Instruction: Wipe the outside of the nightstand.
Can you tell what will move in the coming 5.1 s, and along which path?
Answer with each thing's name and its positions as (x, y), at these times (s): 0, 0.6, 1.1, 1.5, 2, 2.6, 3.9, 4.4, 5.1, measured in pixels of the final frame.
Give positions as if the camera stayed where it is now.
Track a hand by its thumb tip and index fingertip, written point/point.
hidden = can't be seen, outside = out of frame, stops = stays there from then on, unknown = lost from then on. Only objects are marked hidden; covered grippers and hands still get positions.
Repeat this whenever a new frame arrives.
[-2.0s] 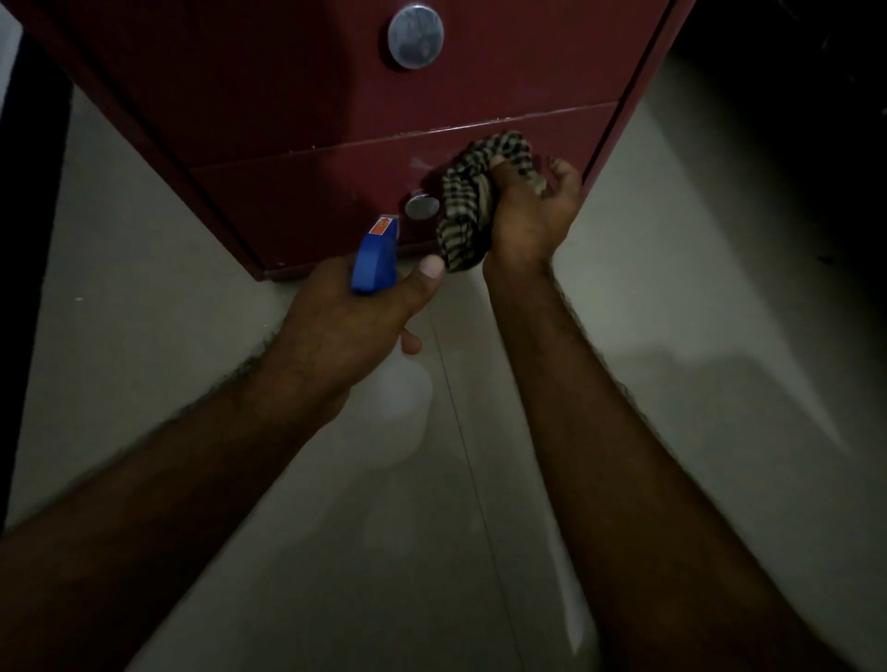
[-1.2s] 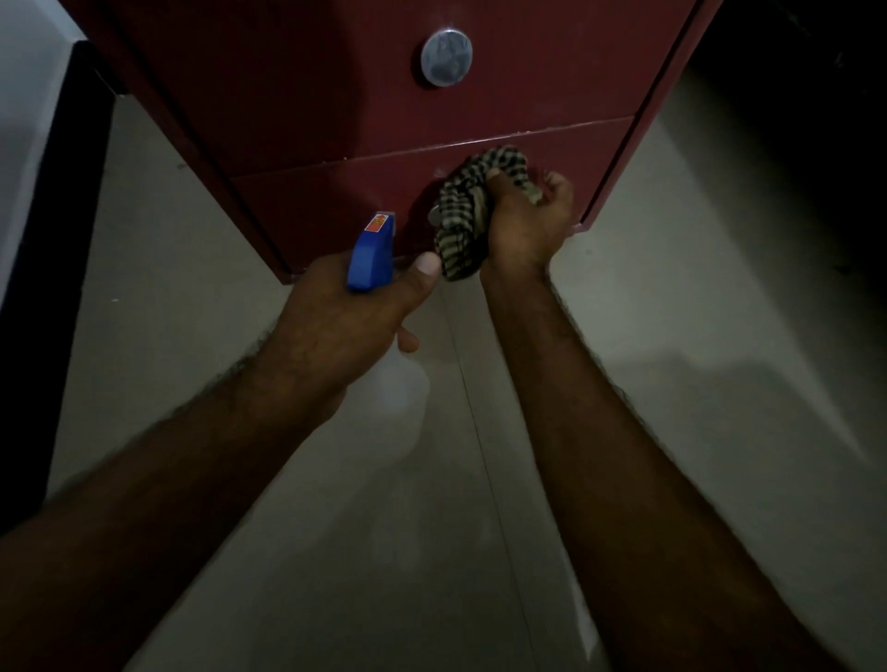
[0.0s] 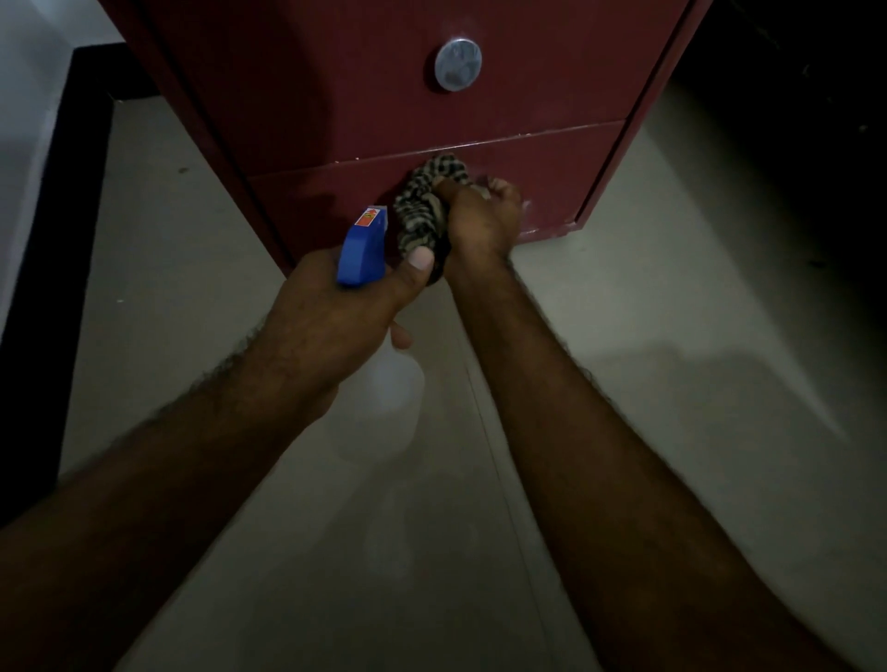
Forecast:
clear spray bottle with blue nozzle: (384, 366) (364, 363) (362, 360) (363, 360) (368, 360) (351, 363) (276, 373) (268, 378) (306, 369)
checkered cloth: (424, 206) (468, 251) (462, 267) (511, 252) (497, 243) (505, 254) (356, 205) (312, 188) (460, 181)
left hand: (428, 245)/(408, 276) (403, 242)/(385, 277) (398, 239)/(382, 273) (400, 237)/(379, 274) (409, 237)/(386, 274) (391, 237)/(370, 275) (301, 235)/(288, 268) (296, 235)/(285, 268) (341, 232)/(321, 276)
right hand: (431, 184)/(466, 184) (474, 230)/(500, 229) (475, 249)/(506, 248) (524, 248)/(550, 249) (518, 240)/(536, 232) (529, 238)/(551, 226) (364, 196)/(394, 200) (309, 175)/(367, 174) (471, 165)/(522, 164)

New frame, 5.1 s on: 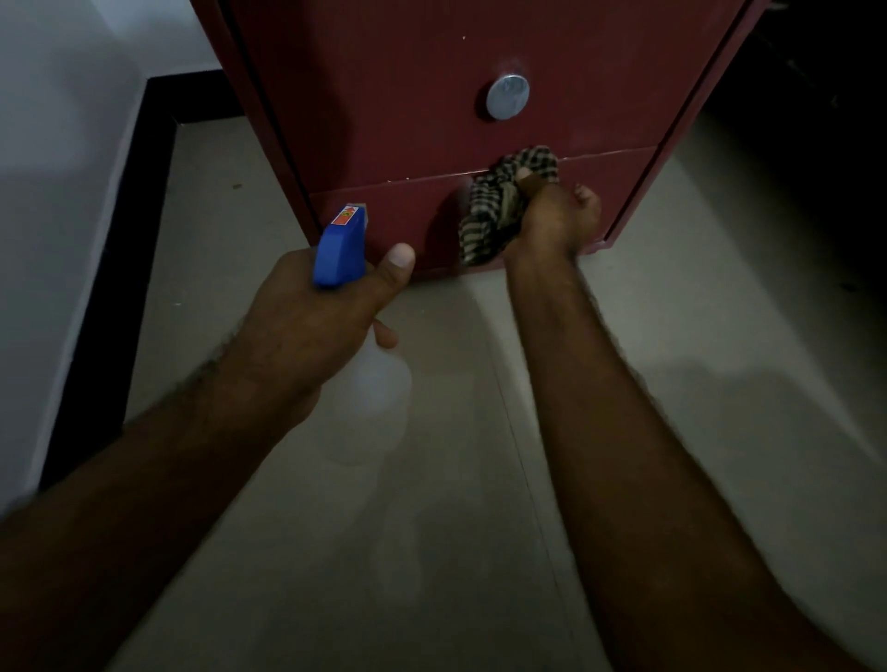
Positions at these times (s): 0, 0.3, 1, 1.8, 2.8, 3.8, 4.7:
clear spray bottle with blue nozzle: (369, 364) (375, 363) (364, 360) (410, 352) (391, 355) (413, 349) (428, 390)
checkered cloth: (499, 201) (471, 192) (392, 45) (715, 8) (603, 236) (485, 308) (508, 289)
left hand: (408, 243)/(384, 283) (416, 244)/(388, 283) (405, 229)/(384, 271) (450, 225)/(422, 273) (425, 243)/(399, 269) (454, 243)/(428, 289) (493, 290)/(459, 317)
right hand: (511, 186)/(558, 186) (488, 174)/(528, 177) (421, 44)/(457, 26) (743, 24)/outside (611, 249)/(630, 224) (502, 290)/(505, 292) (513, 280)/(533, 271)

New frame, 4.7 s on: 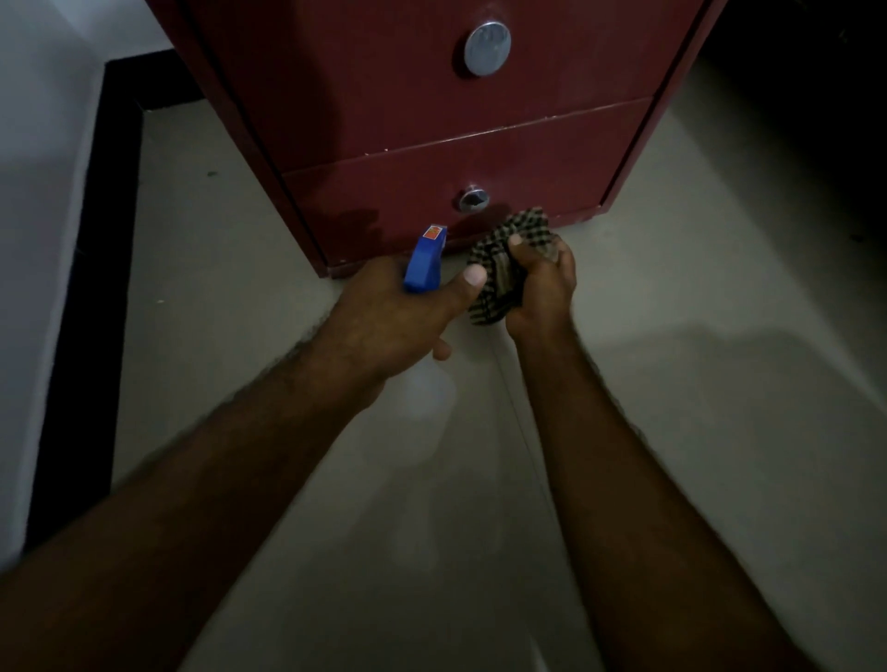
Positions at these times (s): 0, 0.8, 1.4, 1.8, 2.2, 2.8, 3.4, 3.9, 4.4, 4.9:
clear spray bottle with blue nozzle: (420, 374) (377, 372) (380, 372) (391, 371) (386, 368) (385, 370) (391, 368) (385, 370) (390, 364) (434, 334)
checkered cloth: (502, 262) (474, 208) (483, 207) (469, 214) (456, 213) (484, 192) (475, 210) (470, 225) (483, 223) (517, 213)
left hand: (483, 262)/(449, 294) (429, 238)/(401, 257) (432, 244)/(406, 266) (442, 244)/(412, 261) (436, 246)/(412, 271) (437, 244)/(410, 266) (442, 244)/(423, 263) (437, 242)/(410, 260) (441, 238)/(420, 266) (491, 194)/(457, 247)
right hand: (506, 252)/(527, 241) (457, 192)/(527, 182) (468, 180)/(532, 177) (483, 219)/(457, 210) (476, 189)/(512, 191) (473, 201)/(515, 156) (457, 186)/(518, 179) (474, 203)/(478, 209) (461, 215)/(518, 194) (518, 195)/(567, 181)

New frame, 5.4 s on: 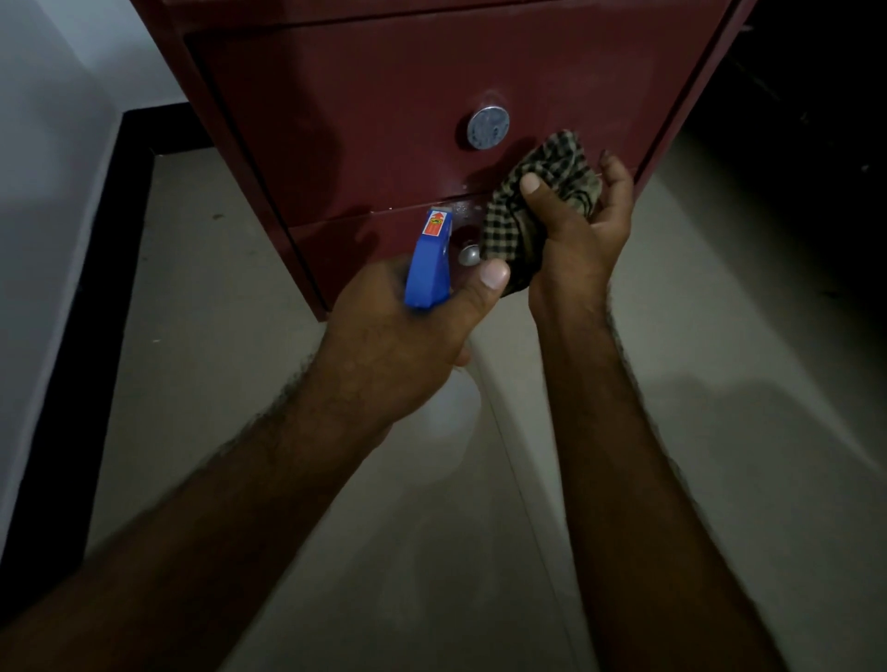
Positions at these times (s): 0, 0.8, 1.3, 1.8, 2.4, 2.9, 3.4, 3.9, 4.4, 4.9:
clear spray bottle with blue nozzle: (446, 388) (407, 400) (411, 408) (412, 406) (412, 409) (415, 407) (405, 406) (383, 407) (399, 408) (406, 400)
checkered cloth: (527, 206) (493, 129) (490, 141) (515, 135) (512, 127) (483, 100) (453, 159) (481, 118) (478, 159) (513, 152)
left hand: (498, 257)/(462, 309) (448, 271)/(421, 317) (460, 279)/(428, 323) (459, 279)/(426, 322) (459, 280)/(423, 319) (463, 280)/(429, 318) (449, 286)/(417, 326) (424, 285)/(399, 320) (441, 283)/(414, 319) (450, 269)/(413, 317)
right hand: (521, 189)/(585, 165) (473, 137)/(538, 87) (487, 110)/(561, 94) (496, 149)/(557, 92) (491, 149)/(546, 71) (487, 129)/(488, 44) (476, 118)/(500, 129) (493, 171)/(523, 72) (508, 108)/(542, 129) (483, 154)/(546, 121)

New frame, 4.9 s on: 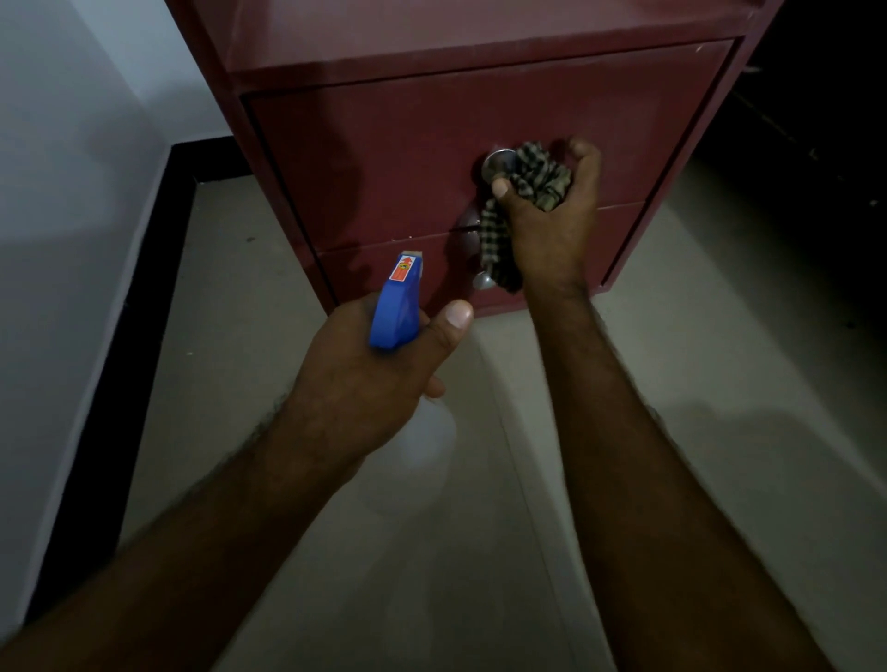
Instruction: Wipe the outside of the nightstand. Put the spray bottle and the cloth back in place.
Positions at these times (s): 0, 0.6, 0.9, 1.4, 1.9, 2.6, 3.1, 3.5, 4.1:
clear spray bottle with blue nozzle: (420, 416) (421, 395) (403, 408) (392, 314) hidden hidden hidden hidden hidden
checkered cloth: (525, 190) (534, 297) (548, 354) (528, 282) outside hidden hidden hidden hidden
left hand: (463, 300)/(429, 340) (464, 273)/(430, 320) (447, 290)/(413, 329) (417, 175)/(399, 226) unknown
right hand: (498, 192)/(556, 162) (542, 275)/(598, 236) (569, 335)/(610, 298) (539, 264)/(543, 230) outside unknown

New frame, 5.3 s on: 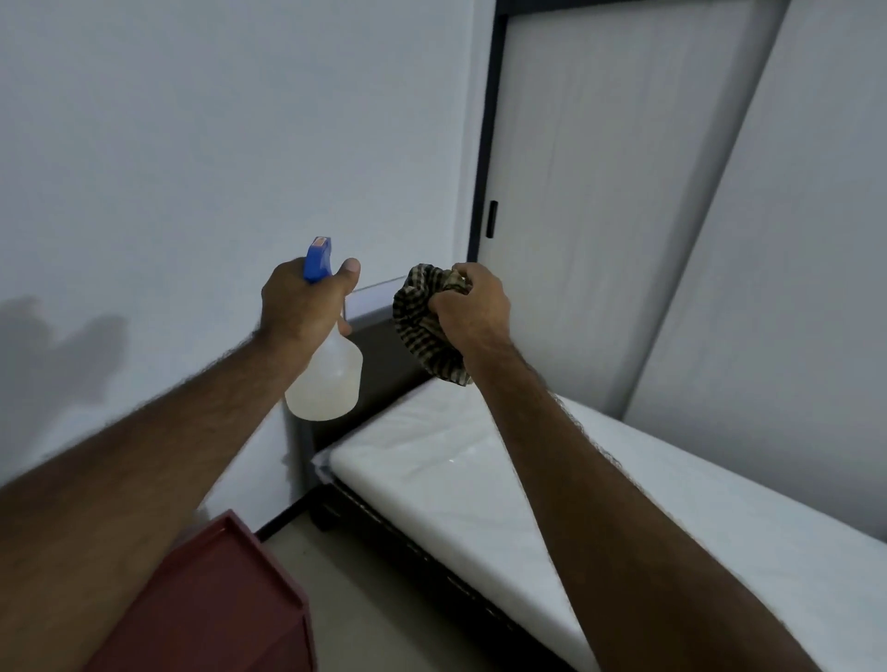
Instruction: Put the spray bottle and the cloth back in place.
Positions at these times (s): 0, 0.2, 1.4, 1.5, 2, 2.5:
clear spray bottle with blue nozzle: (330, 349) (439, 379) outside outside outside outside
checkered cloth: (425, 320) (526, 360) outside outside outside outside
left hand: (354, 257)/(338, 276) (469, 299)/(455, 321) outside outside outside outside
right hand: (448, 306)/(445, 277) (547, 348)/(549, 319) outside outside outside outside

